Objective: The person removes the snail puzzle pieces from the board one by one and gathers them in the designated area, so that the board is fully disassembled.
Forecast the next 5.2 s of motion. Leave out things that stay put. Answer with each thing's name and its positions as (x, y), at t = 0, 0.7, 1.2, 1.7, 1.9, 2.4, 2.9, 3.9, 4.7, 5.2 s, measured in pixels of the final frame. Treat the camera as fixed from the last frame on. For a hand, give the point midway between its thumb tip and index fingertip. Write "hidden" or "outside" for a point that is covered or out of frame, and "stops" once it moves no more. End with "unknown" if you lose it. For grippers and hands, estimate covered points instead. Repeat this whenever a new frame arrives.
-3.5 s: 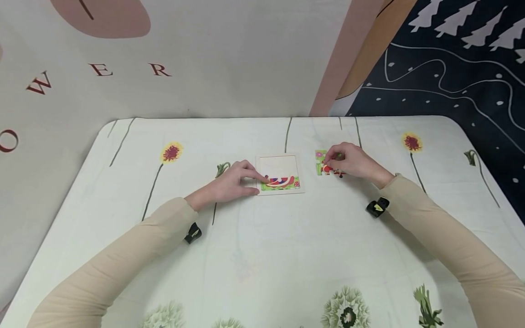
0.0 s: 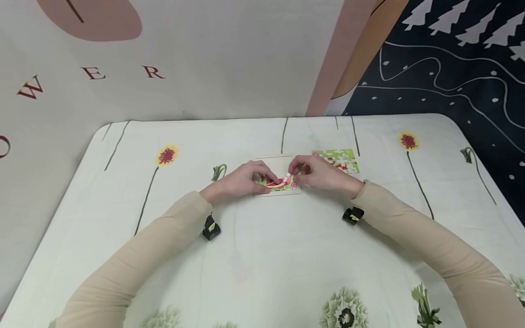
green and red corner puzzle piece: (291, 183) (293, 183) (298, 180) (308, 178) (312, 177) (323, 175) (335, 178) (353, 181) (358, 182) (359, 181)
right hand: (286, 177) (289, 175) (295, 172) (304, 170) (309, 169) (319, 168) (331, 169) (349, 173) stops

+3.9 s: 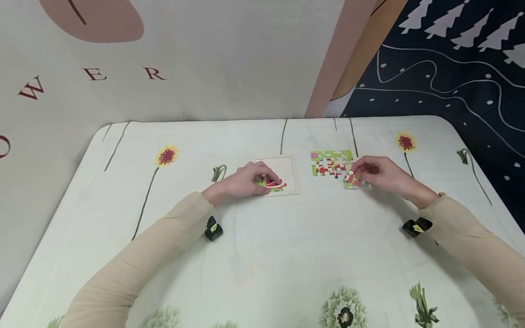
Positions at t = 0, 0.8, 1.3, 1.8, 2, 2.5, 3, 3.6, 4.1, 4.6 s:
left hand: (267, 188) (267, 188) (267, 188) (260, 185) (255, 182) stops
right hand: (348, 173) (352, 175) (351, 175) (353, 175) (352, 173) (339, 172) (317, 172) (290, 177) (276, 180) (274, 184)

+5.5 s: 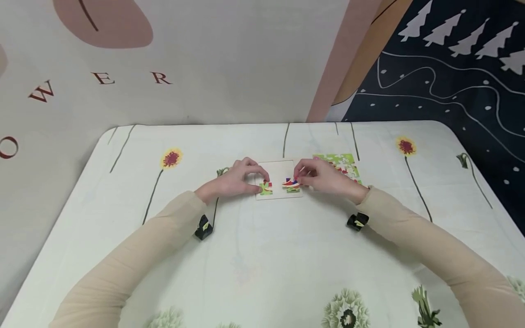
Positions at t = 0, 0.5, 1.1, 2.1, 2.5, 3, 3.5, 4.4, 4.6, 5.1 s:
striped snail shell puzzle piece: (292, 185) (310, 181) (327, 181) (341, 185) stops
left hand: (257, 186) (257, 186) (257, 187) (257, 187) (257, 186) (257, 187) (255, 185) (254, 173) stops
right hand: (290, 179) (309, 174) (325, 173) (338, 179) (337, 180) (336, 181) (329, 178) (284, 179) (278, 180) (264, 182)

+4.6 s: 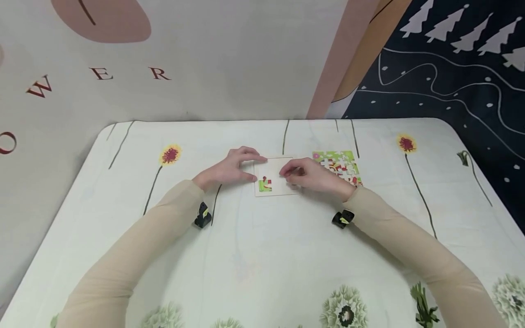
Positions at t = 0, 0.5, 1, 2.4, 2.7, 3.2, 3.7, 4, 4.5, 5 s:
mostly green corner puzzle piece: (265, 185) (265, 185) (265, 185) (266, 186) (271, 185) (283, 184) (303, 181) (309, 181) (321, 184) (321, 184)
right hand: (277, 177) (263, 180) (262, 181) (262, 179) (267, 177) (280, 175) (299, 171) (306, 172) (316, 176) (317, 177)

